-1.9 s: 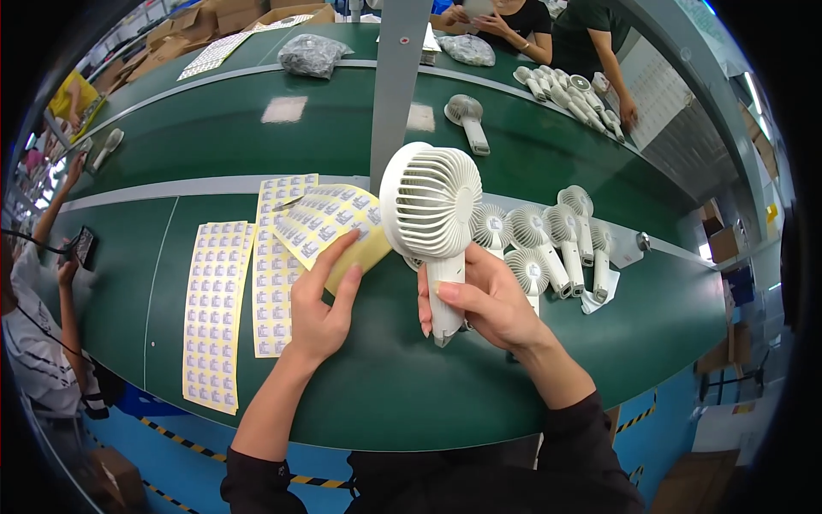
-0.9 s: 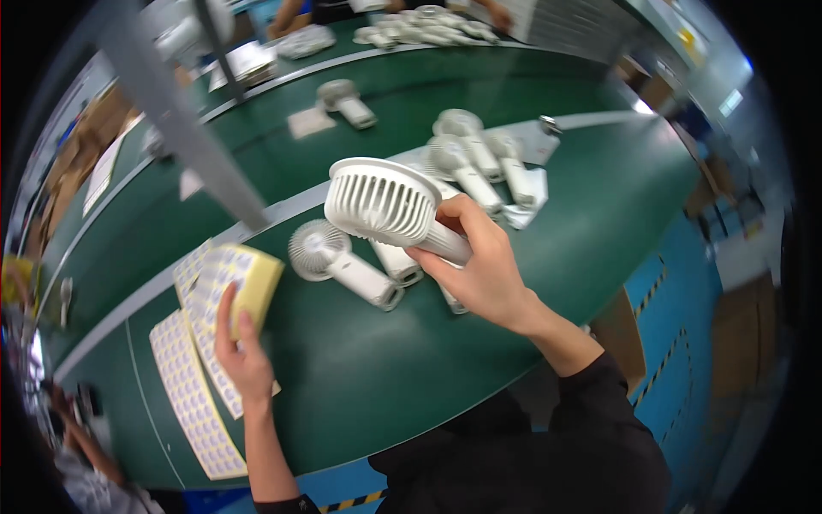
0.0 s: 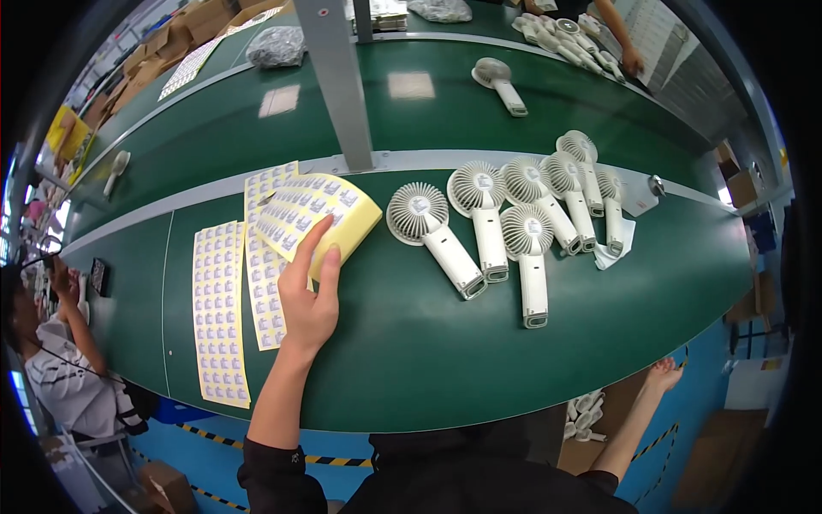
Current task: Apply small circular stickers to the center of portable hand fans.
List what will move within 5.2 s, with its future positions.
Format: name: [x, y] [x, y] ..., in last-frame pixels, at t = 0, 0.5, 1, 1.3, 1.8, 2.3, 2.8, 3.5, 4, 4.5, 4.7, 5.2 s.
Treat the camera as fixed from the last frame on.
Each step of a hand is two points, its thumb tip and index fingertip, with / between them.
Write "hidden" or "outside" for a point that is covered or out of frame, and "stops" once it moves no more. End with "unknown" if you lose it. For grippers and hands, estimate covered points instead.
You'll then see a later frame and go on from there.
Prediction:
white hand fan: [434, 236] [434, 236] [416, 212] [433, 201] [428, 203] [421, 211] [423, 217] [372, 264] [367, 271] [367, 116] [322, 110] [322, 110]
curled yellow sticker sheet: [316, 221] [316, 221] [292, 215] [290, 214] [301, 214] [301, 214] [300, 214] [340, 196] [340, 196] [313, 210] stops
left hand: [333, 251]/[329, 218] [333, 248]/[332, 216] [286, 239]/[270, 209] [279, 235]/[273, 212] [289, 236]/[284, 210] [293, 237]/[290, 210] [296, 237]/[292, 210] [370, 285]/[323, 217] [342, 265]/[325, 231] [320, 239]/[325, 229] [319, 238]/[323, 227] [328, 238]/[339, 217]
right hand: [684, 365]/[673, 359] [558, 241]/[564, 231] [420, 251]/[432, 229] [430, 221]/[429, 231] [416, 247]/[426, 237] [416, 254]/[412, 254] [430, 240]/[411, 263] [381, 311]/[385, 297] [378, 321]/[385, 293] [417, 107]/[423, 124] [397, 93]/[404, 100] [470, 218]/[513, 212]

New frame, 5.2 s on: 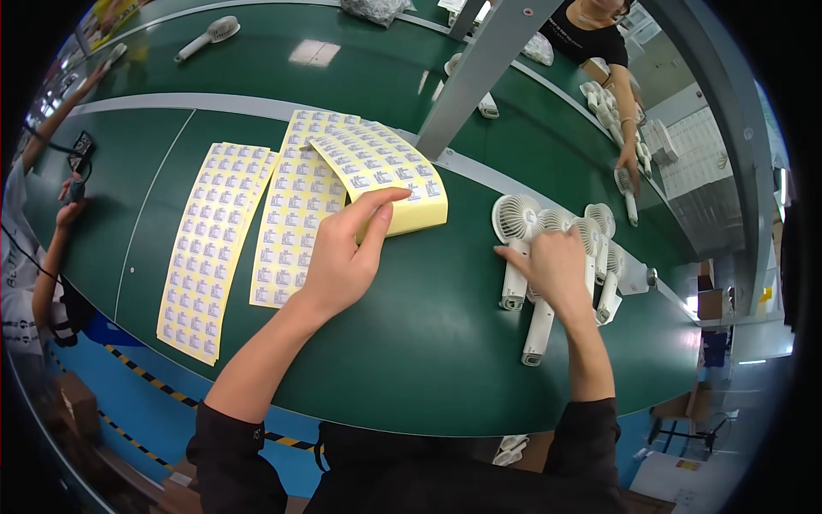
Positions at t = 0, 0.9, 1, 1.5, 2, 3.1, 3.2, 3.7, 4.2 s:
white hand fan: [515, 247] [459, 222] [440, 216] [517, 187] [464, 83] [494, 98] stops
curled yellow sticker sheet: [385, 173] [368, 167] [353, 162] [369, 165] [373, 168] [405, 187] stops
left hand: [387, 211]/[403, 194] [424, 237]/[406, 193] [426, 231]/[399, 184] [381, 191]/[386, 184] [387, 204]/[391, 195] [409, 242]/[409, 212] [408, 241]/[408, 210] [405, 246]/[405, 216] [397, 241]/[398, 212]
right hand: [502, 244]/[539, 254] [453, 267]/[479, 229] [445, 273]/[468, 221] [549, 216]/[537, 202] [497, 91]/[484, 98] [456, 489]/[444, 498] outside [516, 493]/[519, 495] [501, 483]/[531, 463]

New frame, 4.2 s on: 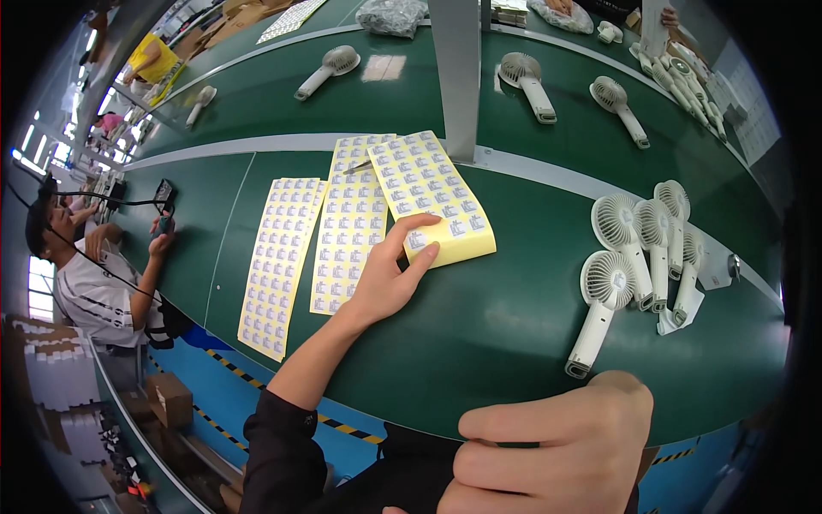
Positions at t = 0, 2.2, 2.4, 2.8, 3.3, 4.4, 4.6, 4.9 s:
right hand: [423, 498]/[453, 490] outside unknown

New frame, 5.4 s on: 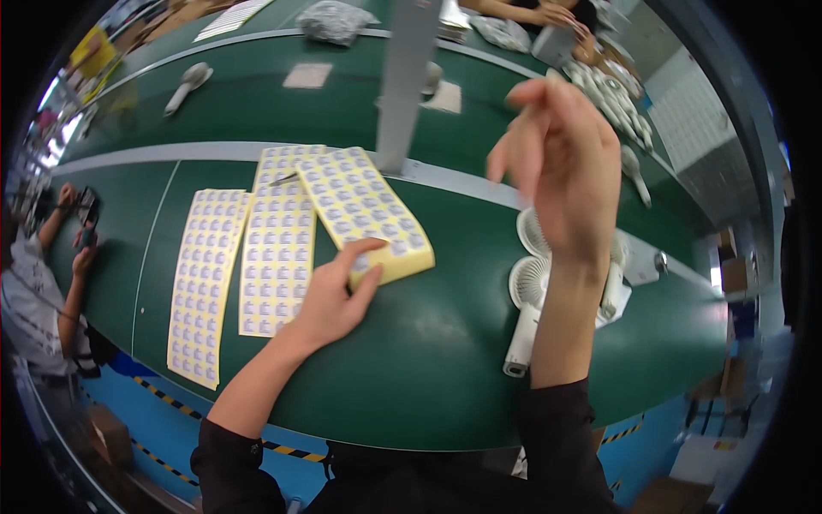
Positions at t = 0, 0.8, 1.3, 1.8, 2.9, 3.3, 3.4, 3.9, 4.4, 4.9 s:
white hand fan: [428, 81] [453, 84] [522, 178] [441, 249] [375, 296] [381, 290] [377, 291] [360, 301] [416, 296] [408, 328]
curled yellow sticker sheet: [365, 213] [366, 212] [370, 219] [363, 224] [394, 231] [400, 226] [400, 228] [359, 215] [345, 221] [373, 228]
left hand: [379, 272]/[381, 244] [395, 273]/[401, 248] [385, 280]/[401, 266] [398, 294]/[403, 257] [413, 331]/[410, 290] [399, 309]/[396, 291] [385, 295]/[387, 276] [282, 219]/[332, 214] [325, 224]/[324, 198] [355, 249]/[366, 225]
right hand: [555, 111]/[498, 116] [452, 86]/[455, 90] [519, 190]/[509, 192] [443, 288]/[426, 273] [383, 351]/[375, 330] [372, 343]/[376, 320] [372, 345]/[379, 319] [377, 341]/[399, 318] [413, 338]/[430, 320] [432, 311]/[449, 304]

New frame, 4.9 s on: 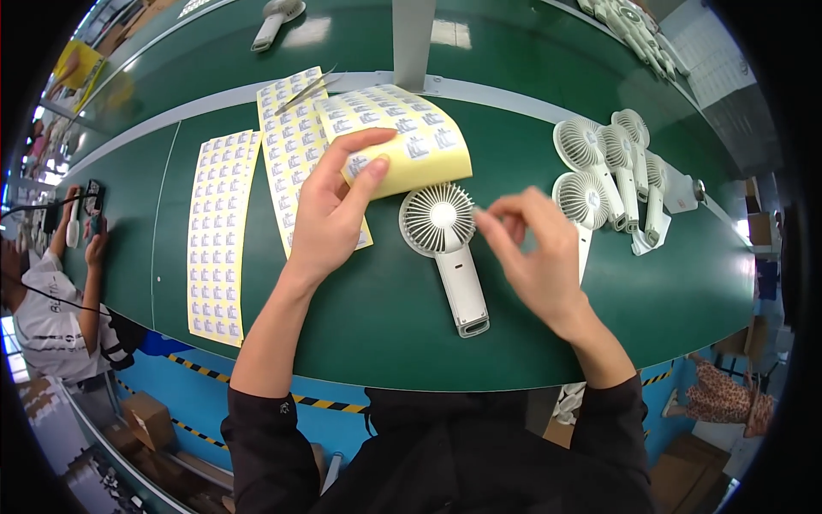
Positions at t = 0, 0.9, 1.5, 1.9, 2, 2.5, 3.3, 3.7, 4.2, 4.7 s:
white hand fan: [447, 251] [447, 251] [447, 251] [447, 251] [447, 251] [448, 249] [453, 32] [571, 56] stops
white hand fan: [275, 21] [275, 21] [275, 21] [275, 21] [275, 21] [275, 21] [275, 21] outside outside [638, 195]
curled yellow sticker sheet: [398, 139] [400, 128] [402, 135] [401, 135] [401, 135] [401, 132] [391, 127] [401, 133] [390, 132] [365, 152]
left hand: [380, 163]/[390, 138] [425, 199]/[415, 141] [425, 201]/[415, 143] [424, 199]/[414, 145] [424, 198]/[414, 144] [422, 196]/[411, 144] [415, 186]/[410, 154] [420, 195]/[418, 164] [412, 184]/[394, 141] [373, 208]/[361, 169]
right hand: [473, 228]/[492, 219] [453, 213]/[460, 206] [450, 215]/[456, 206] [448, 217]/[453, 206] [448, 216]/[455, 204] [449, 269]/[485, 248] [452, 26]/[452, 37] [386, 26]/[412, 22] [513, 23]/[503, 29] [564, 196]/[552, 176]

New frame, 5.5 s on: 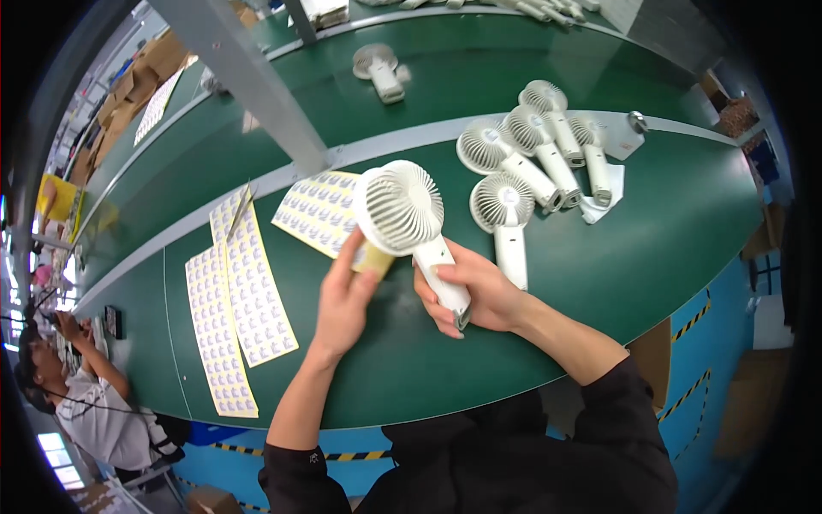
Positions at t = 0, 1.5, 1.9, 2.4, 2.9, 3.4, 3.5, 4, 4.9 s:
white hand fan: [414, 235] [386, 268] [401, 277] [394, 295] [394, 295] [394, 295] [394, 295] [394, 295] [407, 284]
curled yellow sticker sheet: [327, 215] [289, 227] [304, 213] [316, 223] [301, 214] stops
left hand: [377, 267]/[373, 225] [253, 243]/[245, 216] [289, 244]/[273, 215] [337, 261]/[333, 232] [361, 258]/[315, 203] [363, 259]/[322, 206] [363, 259]/[322, 206] unknown
right hand: [435, 269]/[410, 259] [407, 303]/[416, 273] [415, 294]/[426, 273] [355, 271]/[336, 255] [376, 248]/[382, 239] [388, 261]/[395, 251] [388, 261]/[395, 252] [386, 260]/[394, 251] [419, 311]/[450, 277]

